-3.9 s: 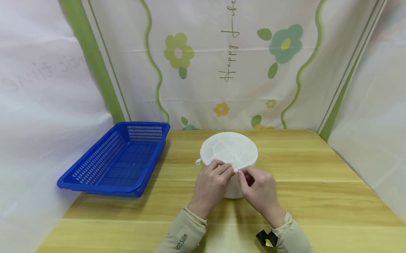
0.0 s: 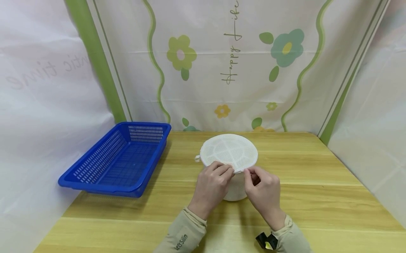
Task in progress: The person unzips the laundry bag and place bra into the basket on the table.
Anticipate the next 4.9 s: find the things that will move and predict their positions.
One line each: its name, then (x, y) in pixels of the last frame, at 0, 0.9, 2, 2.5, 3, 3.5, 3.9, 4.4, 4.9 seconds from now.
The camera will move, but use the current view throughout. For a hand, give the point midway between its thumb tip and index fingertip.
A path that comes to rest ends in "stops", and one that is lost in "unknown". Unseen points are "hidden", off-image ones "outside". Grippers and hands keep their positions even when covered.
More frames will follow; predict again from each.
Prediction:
right hand: (247, 174) (242, 177) (248, 173) (245, 175) (241, 177) (238, 178) (240, 176) stops

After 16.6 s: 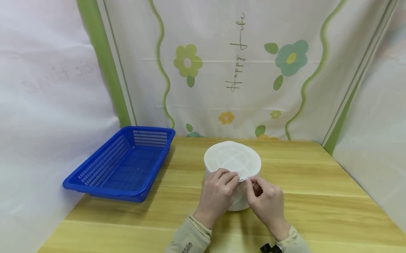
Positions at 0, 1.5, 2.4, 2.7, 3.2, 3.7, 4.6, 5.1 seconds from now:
right hand: (249, 184) (256, 183) (248, 189) (244, 192) (245, 190) (248, 189) (248, 189) (251, 187)

